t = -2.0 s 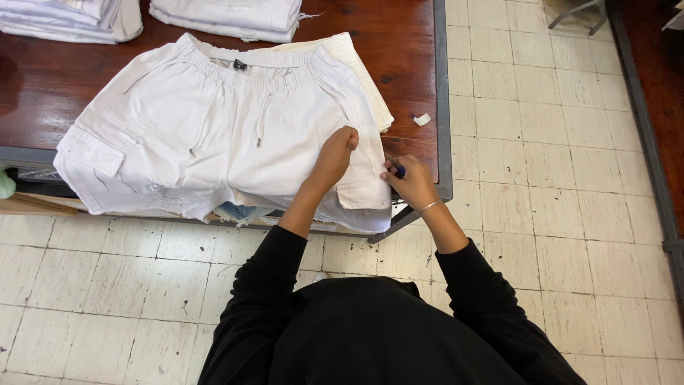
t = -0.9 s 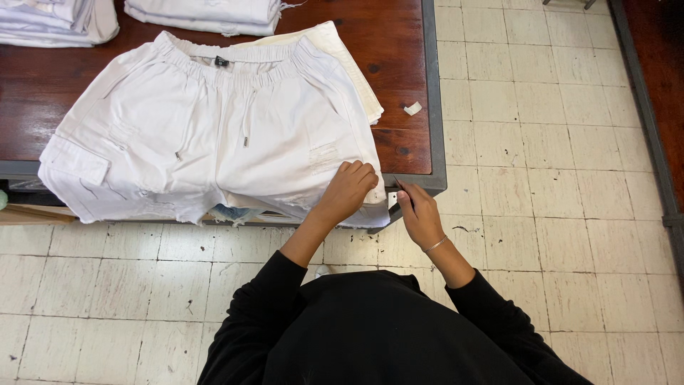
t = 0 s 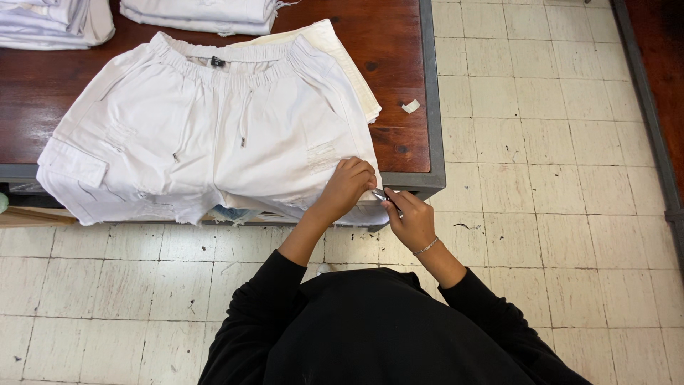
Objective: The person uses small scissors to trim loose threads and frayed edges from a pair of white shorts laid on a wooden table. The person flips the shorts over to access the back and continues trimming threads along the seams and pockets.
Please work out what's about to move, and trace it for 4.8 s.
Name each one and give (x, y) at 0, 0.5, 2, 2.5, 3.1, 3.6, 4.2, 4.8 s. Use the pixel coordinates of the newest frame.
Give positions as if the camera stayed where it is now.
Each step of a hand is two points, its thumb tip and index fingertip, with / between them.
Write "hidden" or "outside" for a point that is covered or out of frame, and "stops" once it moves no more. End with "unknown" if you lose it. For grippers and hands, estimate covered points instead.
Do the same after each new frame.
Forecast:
white cargo shorts: (212, 130) (212, 131) (211, 131) (208, 136) (207, 142) (203, 145) (199, 147) (205, 146)
small dark thread scissors: (389, 200) (392, 200) (396, 187) (391, 205) (366, 214) (339, 267) (338, 216) (349, 148)
left hand: (380, 186)/(373, 185) (375, 183)/(370, 183) (354, 207)/(351, 210) (385, 215)/(350, 175) (280, 184)/(275, 162) (278, 198)/(275, 149) (309, 216)/(305, 177) (300, 204)/(302, 199)
right hand: (383, 201)/(385, 191) (388, 198)/(389, 189) (387, 189)/(398, 196) (371, 203)/(387, 208) (350, 213)/(370, 218) (328, 266)/(339, 269) (320, 219)/(314, 203) (339, 152)/(327, 149)

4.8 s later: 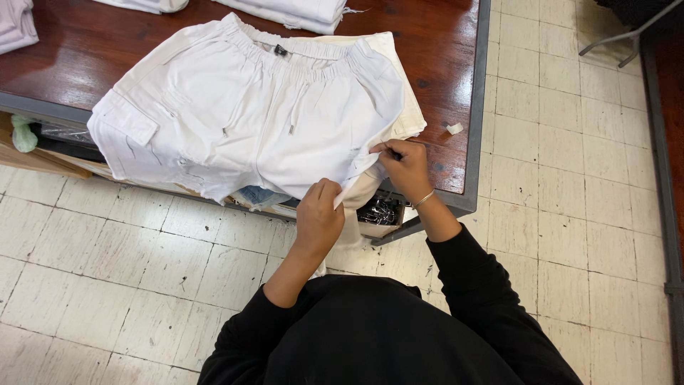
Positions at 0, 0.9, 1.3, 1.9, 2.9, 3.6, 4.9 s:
small dark thread scissors: (393, 154) (405, 148) (409, 158) (398, 136) (381, 179) (353, 176) (349, 167)
left hand: (334, 199)/(338, 194) (341, 137)/(344, 141) (358, 151)/(354, 151) (338, 133)/(329, 131) (346, 185)/(347, 178) (329, 146)/(332, 155) (342, 154)/(335, 159)
right hand: (382, 157)/(372, 151) (385, 151)/(383, 153) (388, 157)/(389, 158) (374, 135)/(377, 140) (368, 176)/(367, 163) (349, 176)/(348, 173) (345, 169)/(344, 162)

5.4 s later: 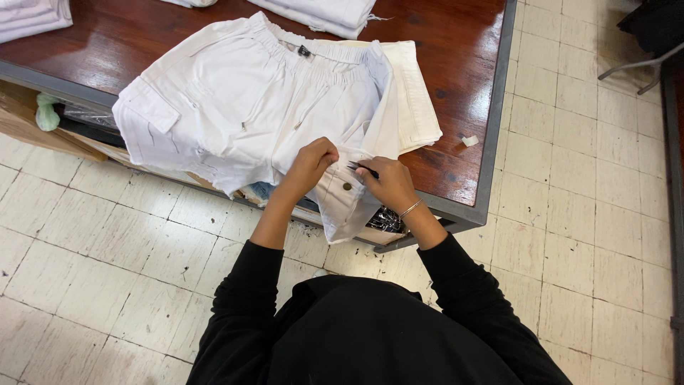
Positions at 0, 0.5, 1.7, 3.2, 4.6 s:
small dark thread scissors: (363, 169) (366, 169) (353, 156) (331, 157) (354, 152)
left hand: (340, 156)/(337, 158) (339, 157)/(338, 159) (335, 167)/(333, 167) (325, 138)/(325, 141) (312, 147)/(312, 149)
right hand: (358, 169)/(357, 164) (359, 168)/(358, 163) (347, 154)/(344, 151) (331, 158)/(330, 154) (348, 153)/(350, 146)

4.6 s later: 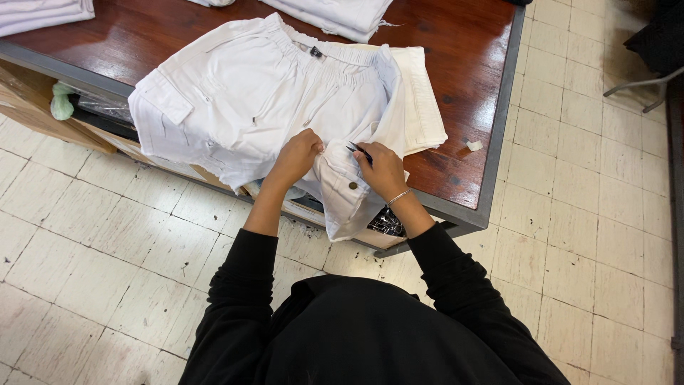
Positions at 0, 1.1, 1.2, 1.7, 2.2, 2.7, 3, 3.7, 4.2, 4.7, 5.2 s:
small dark thread scissors: (361, 152) (359, 153) (360, 154) (350, 162) (375, 153) (416, 185) (417, 189) (406, 191) (412, 193) (396, 187) (428, 187)
left hand: (320, 145)/(319, 148) (329, 160)/(330, 156) (334, 160)/(333, 157) (336, 149)/(334, 154) (314, 158)/(313, 160) (382, 194)/(384, 182) (389, 188)/(386, 183) (387, 177)/(384, 179) (389, 179)/(385, 182) (388, 174)/(385, 178) (383, 178)/(385, 180)
right hand: (355, 152)/(357, 146) (353, 151)/(353, 145) (354, 152)/(353, 146) (346, 163)/(345, 156) (370, 149)/(363, 146) (399, 187)/(404, 175) (410, 187)/(410, 177) (402, 195)/(408, 187) (408, 197)/(415, 194) (393, 191)/(405, 193) (410, 184)/(419, 178)

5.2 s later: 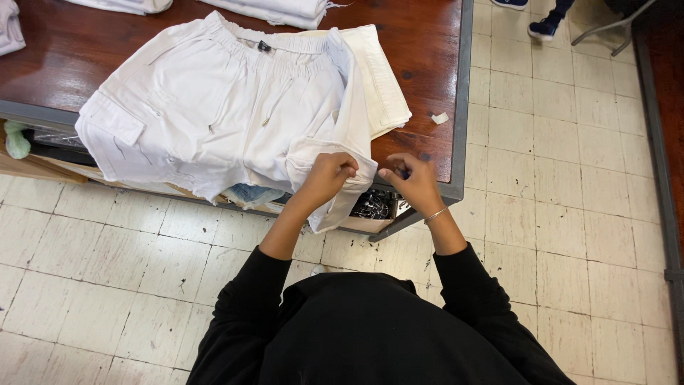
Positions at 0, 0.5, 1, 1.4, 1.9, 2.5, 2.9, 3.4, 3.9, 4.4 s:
white cargo shorts: (239, 121) (240, 121) (240, 122) (241, 119) (241, 121) (244, 131) (244, 122) (263, 167) (312, 179) (310, 210)
small dark thread scissors: (400, 169) (385, 163) (383, 160) (387, 166) (384, 199) (368, 90) (362, 71) (389, 100) (443, 154) (444, 198)
left hand: (353, 167)/(355, 169) (359, 171)/(356, 175) (364, 186)/(355, 183) (380, 203)/(373, 207) (284, 175)/(283, 179) (333, 200)/(319, 176) (268, 186)/(269, 178) (204, 155)/(192, 129) (281, 145)/(288, 137) (266, 201)/(272, 210)
right hand: (381, 169)/(390, 161) (373, 164)/(374, 172) (373, 165)/(374, 173) (374, 170)/(376, 170) (377, 199)/(376, 202) (350, 91)/(364, 83) (337, 89)/(345, 83) (370, 127)/(381, 125) (421, 160)/(426, 153) (422, 205)/(423, 195)

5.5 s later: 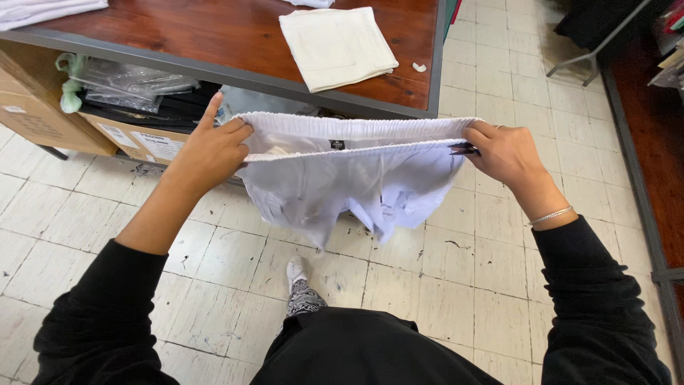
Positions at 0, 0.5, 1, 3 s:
white cargo shorts: (353, 176) (343, 152) (308, 135) (372, 135)
small dark thread scissors: (465, 149) (462, 129) (453, 103) (594, 49)
left hand: (244, 162)/(242, 149) (235, 106)/(226, 98) (344, 103)/(344, 91) (282, 40)/(254, 16)
right hand: (464, 147)/(467, 137) (448, 128)/(466, 121) (423, 101)/(415, 76) (555, 36)/(593, 70)

